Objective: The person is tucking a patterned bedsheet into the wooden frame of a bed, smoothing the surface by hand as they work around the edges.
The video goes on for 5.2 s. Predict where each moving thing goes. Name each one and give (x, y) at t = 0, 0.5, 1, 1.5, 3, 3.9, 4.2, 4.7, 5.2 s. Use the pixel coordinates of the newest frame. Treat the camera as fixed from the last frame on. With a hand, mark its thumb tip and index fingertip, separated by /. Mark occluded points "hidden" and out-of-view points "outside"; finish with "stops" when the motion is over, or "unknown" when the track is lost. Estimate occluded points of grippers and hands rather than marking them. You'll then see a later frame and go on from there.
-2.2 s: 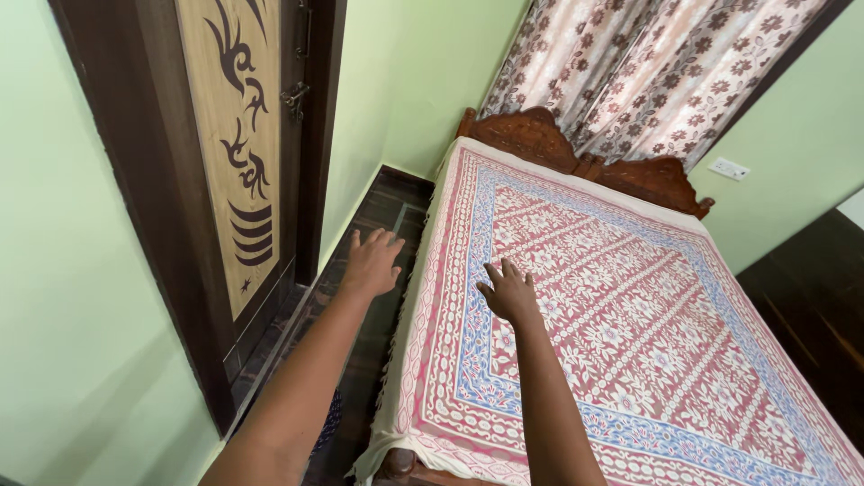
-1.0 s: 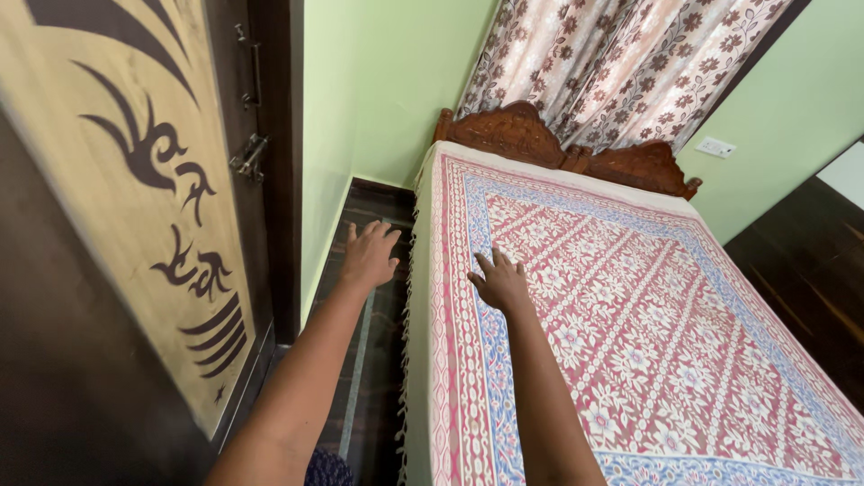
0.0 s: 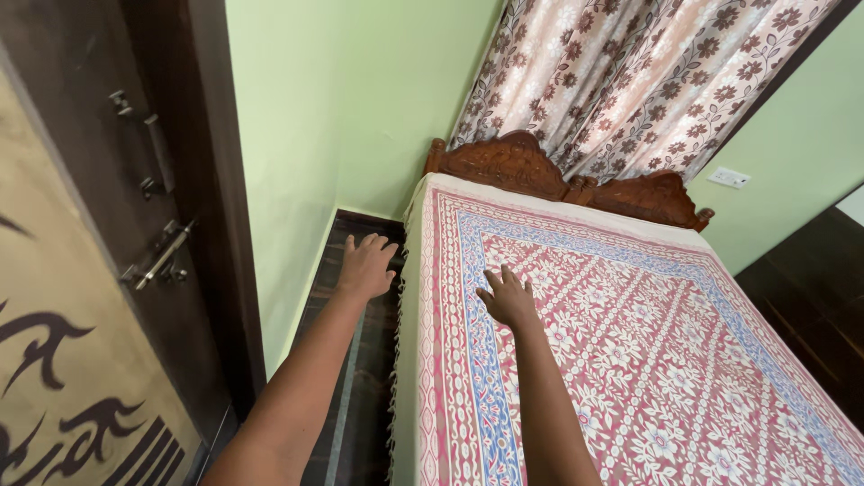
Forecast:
pink and blue patterned bedsheet: (618, 340) (618, 340) (618, 340) (618, 340) (618, 340) (618, 340) (618, 340) (510, 184) (497, 181)
left hand: (392, 274)/(394, 243) (394, 220)/(396, 197) (397, 190)/(398, 168) (415, 146)/(417, 128) (426, 130)/(429, 118) (431, 171)/(431, 162) (434, 186)/(433, 175) stops
right hand: (478, 289)/(487, 269) (469, 241)/(478, 227) (460, 208)/(469, 197) (464, 165)/(471, 156) (460, 143)/(466, 138) (452, 174)/(454, 169) (448, 183)/(451, 178) (443, 192)/(446, 191) (441, 179)/(447, 175)

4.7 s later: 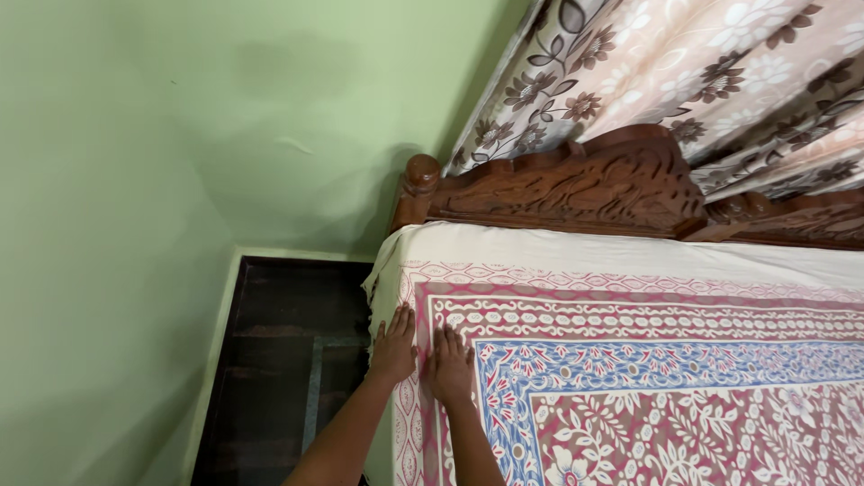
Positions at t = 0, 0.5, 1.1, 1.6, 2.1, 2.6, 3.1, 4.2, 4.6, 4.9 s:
pink and blue patterned bedsheet: (621, 364) (581, 328) (565, 311) (571, 309) (570, 310) (565, 311) (560, 300) (560, 291) (551, 288) (547, 289)
left hand: (415, 345)/(411, 308) (408, 346)/(406, 308) (381, 270)/(370, 247) (379, 260)/(376, 257) (378, 257)/(383, 256) (379, 260)/(380, 254) (372, 254)/(377, 247) (379, 239)/(383, 245) (376, 246)/(386, 250) (372, 245)/(366, 242)
right hand: (431, 349)/(441, 329) (429, 271)/(443, 251) (425, 265)/(440, 245) (425, 265)/(439, 245) (425, 264)/(439, 245) (423, 264)/(437, 246) (425, 265)/(436, 245) (428, 242)/(443, 231) stops

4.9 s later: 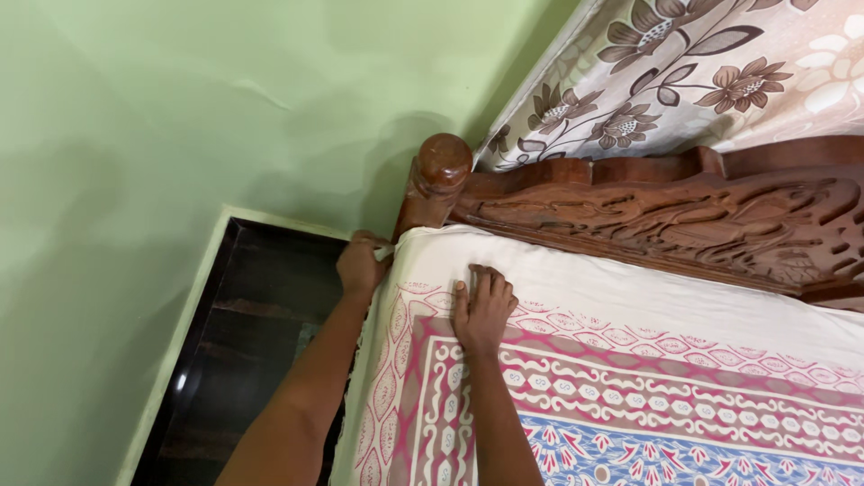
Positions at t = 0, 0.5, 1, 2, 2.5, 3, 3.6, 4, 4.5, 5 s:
pink and blue patterned bedsheet: (607, 378) (603, 379) (609, 381) (600, 368) (603, 371) (601, 377) (600, 391) (612, 407) (604, 432) (595, 422)
left hand: (384, 251)/(378, 243) (386, 261)/(381, 254) (388, 245)/(404, 249) (394, 239)/(384, 238) (386, 246)/(398, 244) (394, 242)/(398, 240) (424, 312)/(408, 268) (429, 306)/(414, 267) (372, 295)/(374, 274) (387, 336)/(376, 320)
right hand: (460, 283)/(473, 268) (461, 281)/(475, 267) (457, 276)/(471, 261) (462, 274)/(472, 259) (462, 273)/(471, 261) (459, 277)/(473, 261) (465, 273)/(477, 254) (433, 311)/(444, 283) (419, 326)/(441, 294) (417, 325)/(440, 292)

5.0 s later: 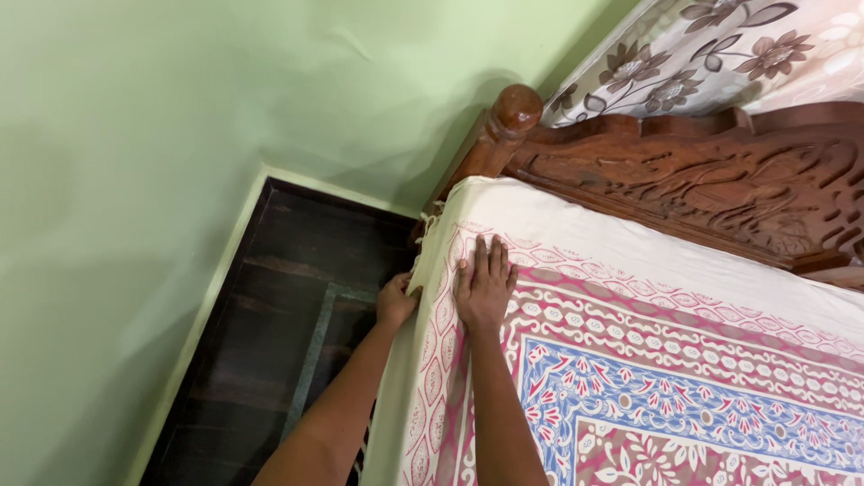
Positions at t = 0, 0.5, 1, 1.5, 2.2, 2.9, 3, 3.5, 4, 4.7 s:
pink and blue patterned bedsheet: (614, 354) (610, 356) (607, 359) (592, 351) (587, 344) (579, 348) (581, 345) (599, 333) (613, 323) (615, 319)
left hand: (421, 287)/(410, 275) (414, 297)/(408, 295) (414, 309)/(418, 297) (416, 312)/(415, 307) (419, 314)/(437, 318) (431, 322)/(429, 318) (428, 321)/(425, 322) (427, 238)/(425, 237) (425, 224)/(432, 233) (433, 197)/(439, 207)
right hand: (465, 259)/(483, 235) (466, 262)/(487, 236) (446, 275)/(434, 269) (414, 290)/(418, 280) (413, 325)/(417, 296) (446, 233)/(452, 214) (461, 225)/(476, 199) (465, 221)/(485, 199) (454, 219)/(477, 196) (452, 218)/(475, 197)

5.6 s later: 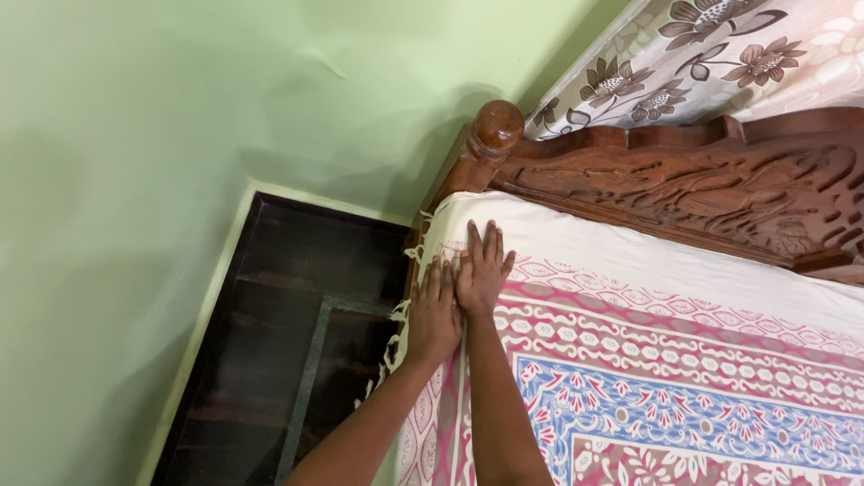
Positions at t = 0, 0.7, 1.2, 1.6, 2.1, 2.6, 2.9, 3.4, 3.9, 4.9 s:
pink and blue patterned bedsheet: (626, 354) (657, 402) (668, 445) (633, 455) (626, 467) outside (607, 468) (602, 470) (597, 478) (585, 447)
left hand: (455, 299)/(445, 264) (457, 300)/(452, 260) (457, 311)/(451, 272) (446, 393)/(443, 355) (442, 393)/(439, 355) (431, 385)/(420, 346) (379, 402)/(368, 378) (379, 403)/(371, 383) (382, 412)/(381, 398) (390, 437)/(388, 427)
right hand: (465, 251)/(473, 222) (474, 337)/(489, 307) (471, 350)/(486, 320) (472, 347)/(488, 317) (464, 354)/(481, 325) (447, 403)/(465, 366) (448, 403)/(468, 366) (445, 403)/(466, 366) (445, 401)/(466, 363) (388, 400)/(396, 384)

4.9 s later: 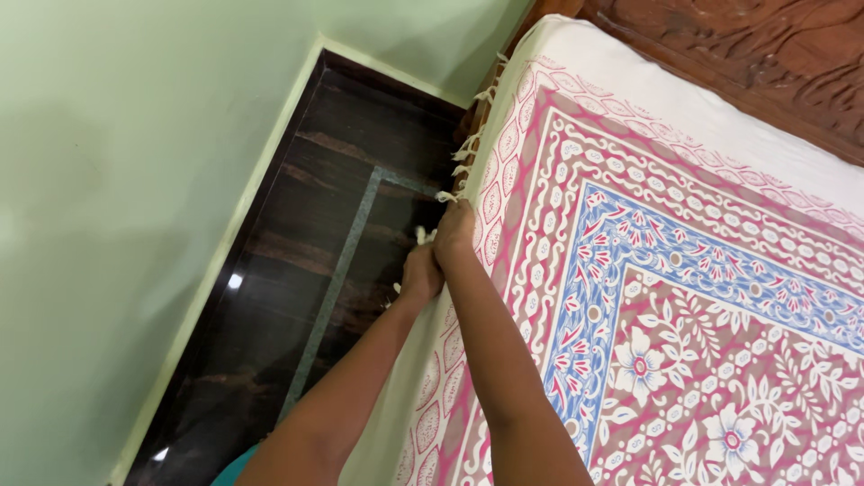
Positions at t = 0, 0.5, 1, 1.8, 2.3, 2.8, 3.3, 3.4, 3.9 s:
pink and blue patterned bedsheet: (637, 286) (639, 277) (641, 282) (685, 302) (691, 319) (708, 359) (689, 391) (686, 394) (674, 412)
left hand: (446, 261)/(442, 256) (447, 252)/(464, 261) (444, 278)/(441, 287) (502, 253)/(503, 214) (501, 252)/(504, 211) (500, 255)/(502, 214) (479, 358)/(484, 319) stops
right hand: (444, 236)/(452, 226) (443, 231)/(453, 210) (439, 238)/(450, 225) (522, 217)/(539, 191) (516, 230)/(535, 204) (505, 312)/(531, 286) stops

